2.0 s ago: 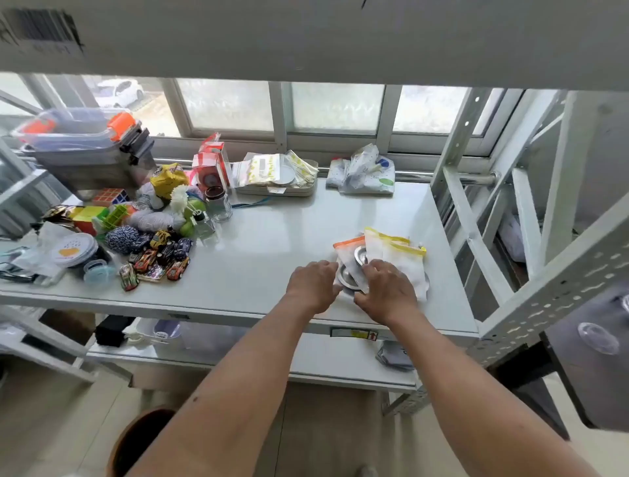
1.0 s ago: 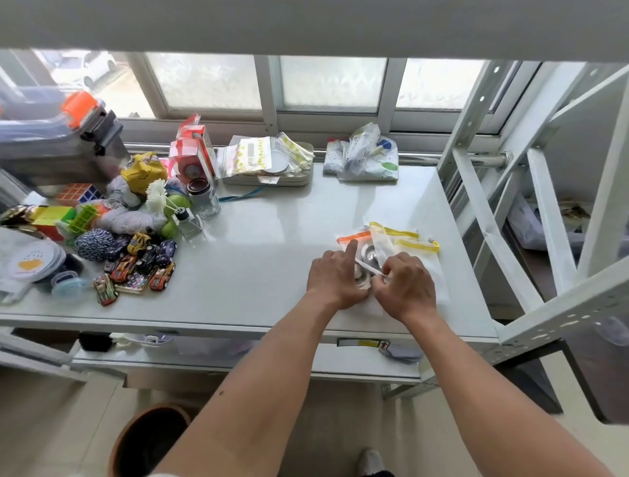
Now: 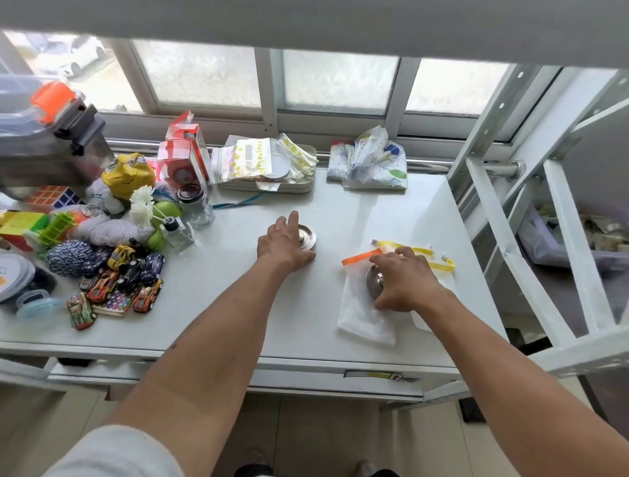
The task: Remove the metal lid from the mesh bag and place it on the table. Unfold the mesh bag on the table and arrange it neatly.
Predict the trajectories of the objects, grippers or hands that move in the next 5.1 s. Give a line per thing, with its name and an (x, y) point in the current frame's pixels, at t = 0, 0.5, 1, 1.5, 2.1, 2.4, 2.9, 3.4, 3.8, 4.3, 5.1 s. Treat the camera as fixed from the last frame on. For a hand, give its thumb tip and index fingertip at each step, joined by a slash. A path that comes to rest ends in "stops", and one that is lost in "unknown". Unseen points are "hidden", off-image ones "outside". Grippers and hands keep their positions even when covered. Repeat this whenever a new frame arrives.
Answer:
medium round metal lid: (376, 281) (323, 264) (296, 278) (289, 281) (288, 281) (288, 281) (288, 281) (288, 281) (289, 279) stops
large round metal lid: hidden (435, 302) (435, 302) (435, 302) (435, 302) (442, 315) (365, 304) (285, 329) stops
mesh bag with orange trim: (366, 299) (366, 299) (366, 299) (366, 299) (366, 299) (366, 299) (366, 299) (366, 299) (366, 299) (366, 299) (398, 269)
large mesh bag with yellow trim: (403, 258) (403, 258) (403, 258) (403, 258) (403, 258) (403, 258) (403, 258) (403, 258) (403, 258) (403, 258) (422, 266)
small mesh bag with yellow trim: (437, 285) (437, 285) (437, 285) (426, 297) (438, 292) (448, 286) (426, 289) (427, 289) (430, 287) (430, 287) (448, 275)
left hand: (315, 253)/(294, 215) (305, 269)/(307, 273) (286, 276)/(281, 285) (279, 264)/(272, 267) (414, 293)/(401, 304) (434, 301)/(416, 313) (348, 296)/(346, 289) (274, 315)/(271, 313) (282, 292)/(270, 304) (286, 261)/(271, 266) (352, 265)/(344, 262)
right hand: (383, 294)/(374, 270) (324, 290)/(319, 239) (285, 295)/(295, 243) (410, 266)/(427, 255) (445, 277)/(430, 272) (453, 270)/(449, 282) (433, 264)/(431, 261) (417, 272)/(426, 271) (417, 275)/(427, 274) (416, 274)/(427, 269) (423, 273)/(431, 282)

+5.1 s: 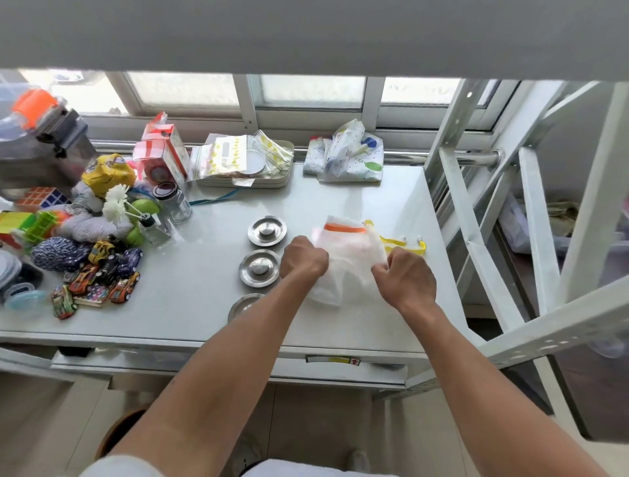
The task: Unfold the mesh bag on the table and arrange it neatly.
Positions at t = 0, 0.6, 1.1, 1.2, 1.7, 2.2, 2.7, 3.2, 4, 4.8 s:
mesh bag with orange trim: (352, 258) (339, 236) (354, 232) (364, 234) (376, 239) (374, 236) stops
mesh bag with pink trim: (329, 275) (324, 254) (319, 238) (323, 237) (322, 234) stops
large mesh bag with yellow trim: (383, 256) (375, 307) (377, 305) (380, 305) (378, 307) (377, 308) (379, 310) (325, 318) (328, 317) (315, 297)
small mesh bag with yellow trim: (408, 264) (402, 313) (404, 312) (407, 313) (407, 315) (407, 314) (412, 316) (411, 295) (404, 312) (393, 313)
left hand: (318, 256)/(313, 253) (330, 242)/(323, 236) (304, 231)/(300, 230) (301, 229)/(302, 228) (338, 257)/(333, 240) (341, 264)/(333, 246) (350, 280)/(350, 274) (309, 271)/(311, 260) (342, 280)/(334, 267) (371, 313)/(366, 292)
right hand: (384, 262)/(392, 271) (361, 242)/(373, 247) (381, 246)/(389, 255) (387, 247)/(396, 258) (392, 256)/(399, 265) (392, 250)/(395, 251) (399, 258)/(408, 250) (352, 267)/(357, 249) (383, 262)/(382, 256) (413, 287)/(420, 287)

